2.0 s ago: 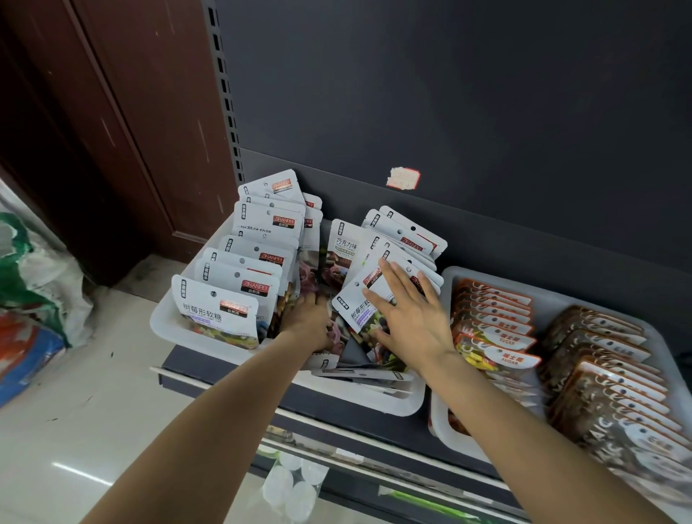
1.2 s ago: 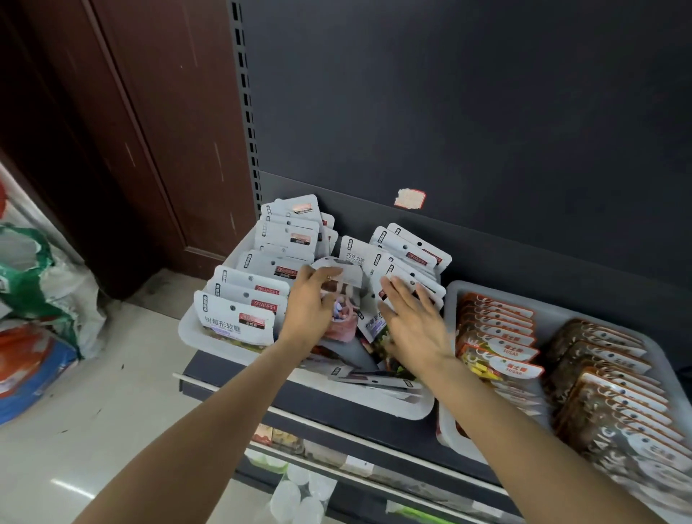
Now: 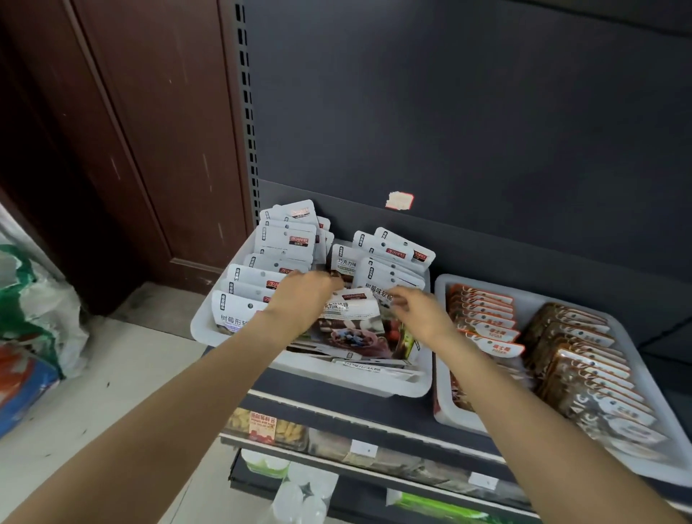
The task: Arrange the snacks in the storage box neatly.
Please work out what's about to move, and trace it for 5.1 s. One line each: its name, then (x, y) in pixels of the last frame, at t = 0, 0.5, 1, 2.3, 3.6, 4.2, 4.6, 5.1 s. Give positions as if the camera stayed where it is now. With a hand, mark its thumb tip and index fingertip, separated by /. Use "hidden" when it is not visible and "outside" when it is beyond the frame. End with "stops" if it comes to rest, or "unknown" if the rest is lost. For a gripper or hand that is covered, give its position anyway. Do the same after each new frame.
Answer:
pink chocolate candy packet: (351, 322) (368, 315) (380, 313) (372, 318) (381, 324) (388, 336) (392, 326) (386, 323)
raspberry gummy packet: (389, 303) (397, 298) (410, 302) (401, 331) (401, 331) hidden hidden hidden
purple and white gummy packet: hidden hidden hidden (382, 284) (384, 271) (390, 310) (395, 304) (393, 298)
left hand: (315, 287)/(338, 284) (329, 288)/(332, 287) (344, 280)/(347, 264) (341, 285)/(359, 277) (350, 295)/(358, 283) (346, 298)/(351, 295) (344, 294)/(362, 291) (404, 293)/(384, 281)
right hand: (393, 307)/(384, 289) (400, 292)/(397, 292) (387, 275)/(386, 262) (397, 314)/(392, 297) (396, 287)/(390, 272) (415, 271)/(411, 258) (406, 290)/(407, 285) (393, 262)/(393, 281)

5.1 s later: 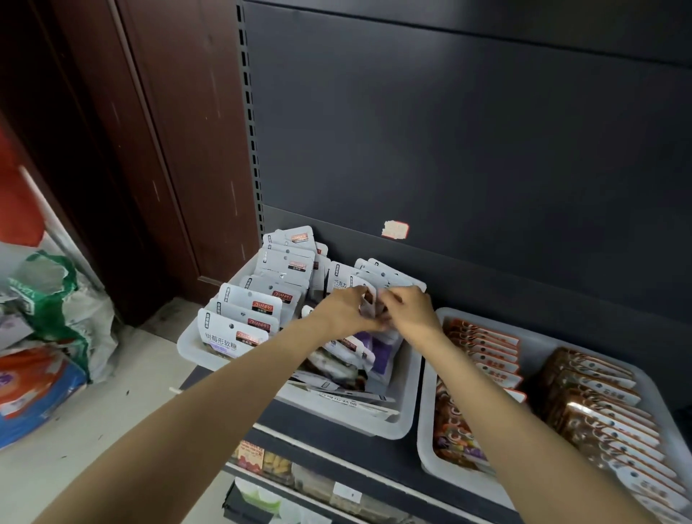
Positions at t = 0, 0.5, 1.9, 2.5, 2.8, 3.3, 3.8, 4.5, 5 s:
purple and white gummy packet: (373, 330) (344, 316) hidden hidden hidden hidden hidden hidden hidden
purple and white gummy packet: hidden (373, 338) (321, 358) (321, 358) (321, 358) (321, 358) (321, 358) hidden hidden
green fruit gummy packet: hidden hidden (347, 342) (348, 307) (337, 328) (337, 338) (333, 336) hidden hidden
green and white gummy packet: hidden hidden (378, 351) (378, 351) (378, 351) (377, 331) (348, 285) (312, 347) (312, 347)
green fruit gummy packet: hidden hidden hidden hidden hidden hidden hidden (373, 288) (344, 326)
left hand: (388, 325)/(370, 311) (329, 291)/(340, 277) (370, 316)/(358, 301) (330, 261)/(334, 255) (319, 303)/(332, 286) (328, 312)/(335, 309) (361, 301)/(335, 285) (335, 270)/(338, 256) (342, 325)/(344, 308)
right hand: (380, 292)/(378, 311) (394, 313)/(394, 310) (374, 286)/(360, 288) (380, 281)/(387, 281) (346, 323)/(347, 311) (403, 301)/(400, 297) (358, 274)/(353, 281) (387, 277)/(397, 283) (403, 303)/(406, 297)

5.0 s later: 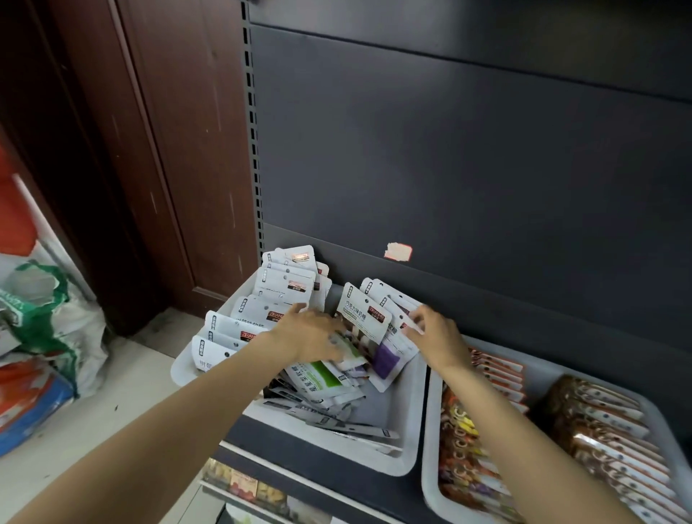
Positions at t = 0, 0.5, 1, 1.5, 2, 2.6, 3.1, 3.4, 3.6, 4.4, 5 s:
white chocolate candy packet: (363, 317) (348, 321) (338, 327) (328, 334) (315, 337) hidden hidden hidden hidden hidden hidden
raspberry gummy packet: (393, 357) (380, 336) (392, 315) (389, 320) (386, 340) (375, 325) (358, 331) (357, 345) (357, 355) hidden hidden
raspberry gummy packet: hidden hidden hidden hidden hidden hidden (386, 322) (387, 322) (381, 317) (388, 329) (369, 371)
left hand: (344, 350)/(345, 331) (354, 298)/(336, 288) (319, 316)/(309, 274) (306, 320)/(321, 277) (303, 325)/(295, 284) (331, 336)/(363, 283) (341, 332)/(356, 303) (349, 328)/(347, 326) (375, 328)/(352, 319) (335, 349)/(336, 327) (346, 353)/(361, 333)
right hand: (406, 327)/(409, 320) (387, 325)/(384, 328) (425, 298)/(422, 305) (424, 299)/(408, 287) (398, 284)/(402, 284) (397, 300)/(394, 288) (411, 303)/(408, 311) (413, 302)/(394, 285) (408, 293)/(388, 294) (392, 298)/(389, 289) (420, 316)/(410, 300)

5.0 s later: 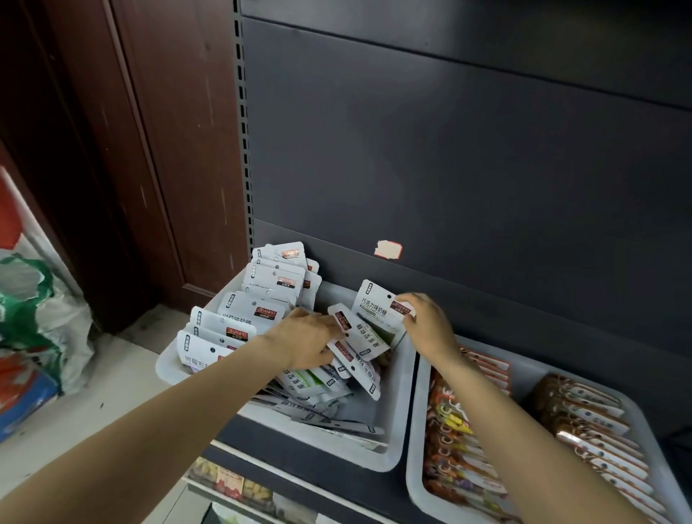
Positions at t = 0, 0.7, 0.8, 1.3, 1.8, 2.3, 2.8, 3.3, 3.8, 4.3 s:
raspberry gummy packet: (357, 367) (362, 369) (362, 371) (360, 387) (360, 387) (360, 387) (365, 371) (359, 339) (364, 320) (368, 337)
pink chocolate candy packet: (383, 310) (378, 303) (369, 305) (385, 336) (371, 339) (379, 326) (371, 317) hidden hidden hidden
green and white gummy packet: (359, 331) (359, 332) (357, 335) (354, 341) (332, 303) (361, 299) hidden hidden hidden hidden
left hand: (334, 350)/(350, 330) (349, 355)/(351, 326) (350, 354)/(353, 324) (320, 323)/(350, 322) (297, 277)/(321, 273) (368, 274)/(374, 279) (346, 372)/(359, 337) (352, 316)/(351, 317) (320, 321)/(340, 299) (352, 316)/(343, 282)
right hand: (409, 313)/(399, 298) (394, 299)/(384, 293) (385, 303)/(369, 304) (390, 300)/(397, 299) (382, 293)/(378, 289) (398, 282)/(399, 272) (388, 318)/(383, 293) (365, 364)/(374, 310) (368, 321)/(372, 301) (377, 331)/(379, 325)

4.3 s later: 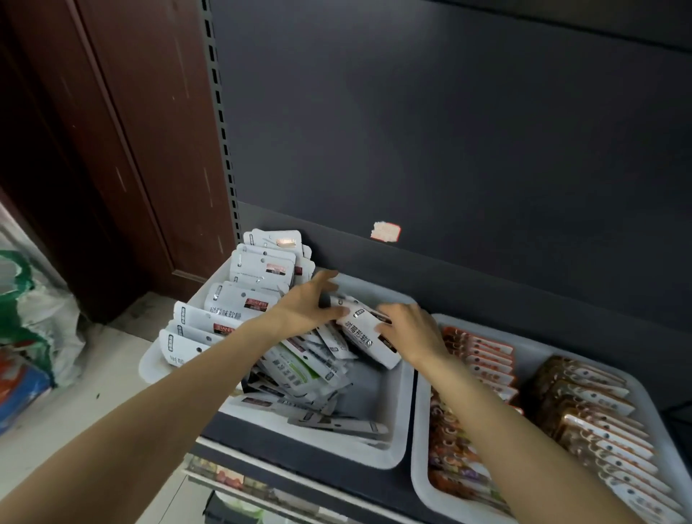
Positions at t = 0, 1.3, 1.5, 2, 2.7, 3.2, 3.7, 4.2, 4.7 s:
green fruit gummy packet: hidden (334, 326) (326, 318) (350, 314) (365, 328) (375, 300) (375, 300) (375, 300) hidden
raspberry gummy packet: hidden hidden hidden hidden (333, 363) (368, 346) (361, 340) (361, 343) (358, 350)
left hand: (349, 309)/(339, 272) (302, 316)/(324, 302) (316, 298)/(325, 280) (350, 297)/(319, 258) (353, 343)/(345, 288) (353, 314)/(351, 306) (364, 316)/(343, 266) (346, 330)/(334, 289) (302, 405)/(319, 354)
right hand: (376, 323)/(379, 317) (342, 353)/(363, 292) (380, 312)/(383, 313) (390, 301)/(403, 278) (377, 323)/(390, 292) (410, 290)/(423, 282) (367, 328)/(406, 270) (369, 332)/(397, 277) (365, 345)/(377, 296)

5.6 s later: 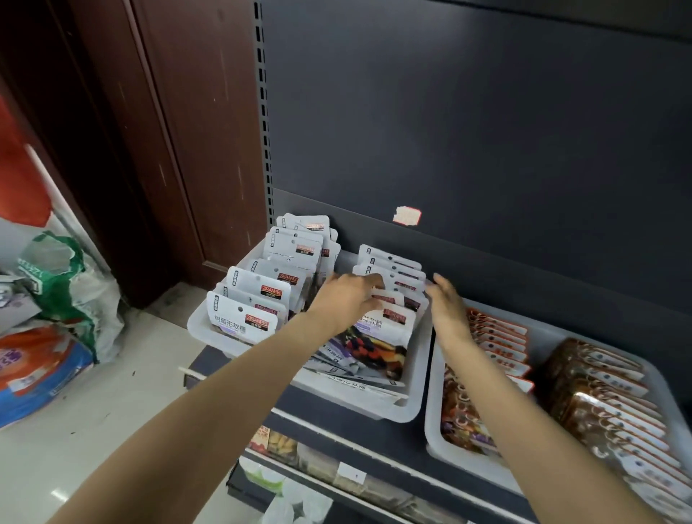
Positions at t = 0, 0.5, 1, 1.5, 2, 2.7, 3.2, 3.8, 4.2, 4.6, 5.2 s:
mixed berry gummy packet: (378, 340) (378, 334) (377, 325) (368, 330) (379, 313) (379, 313) (379, 313) hidden hidden hidden hidden
brown chocolate candy packet: hidden hidden hidden (314, 344) (370, 345) (365, 335) (365, 335) hidden hidden hidden hidden
purple and white gummy packet: hidden hidden hidden hidden hidden (324, 347) (347, 350) (371, 336) (381, 330) (381, 326) (372, 344)
left hand: (381, 297)/(375, 284) (389, 301)/(372, 265) (362, 310)/(358, 270) (294, 346)/(314, 326) (358, 309)/(370, 306) (310, 324)/(315, 331) (332, 327)/(342, 327) (351, 312)/(356, 290) (382, 347)/(391, 326) (354, 310)/(356, 301) (303, 347)/(317, 350)
right hand: (424, 286)/(432, 269) (385, 319)/(421, 273) (394, 312)/(399, 260) (383, 332)/(387, 295) (403, 341)/(407, 324) (378, 370)/(387, 339) (395, 346)/(393, 348) (411, 335)/(409, 335) (405, 335)/(391, 330) (403, 338)/(406, 323) (401, 349)/(400, 327)

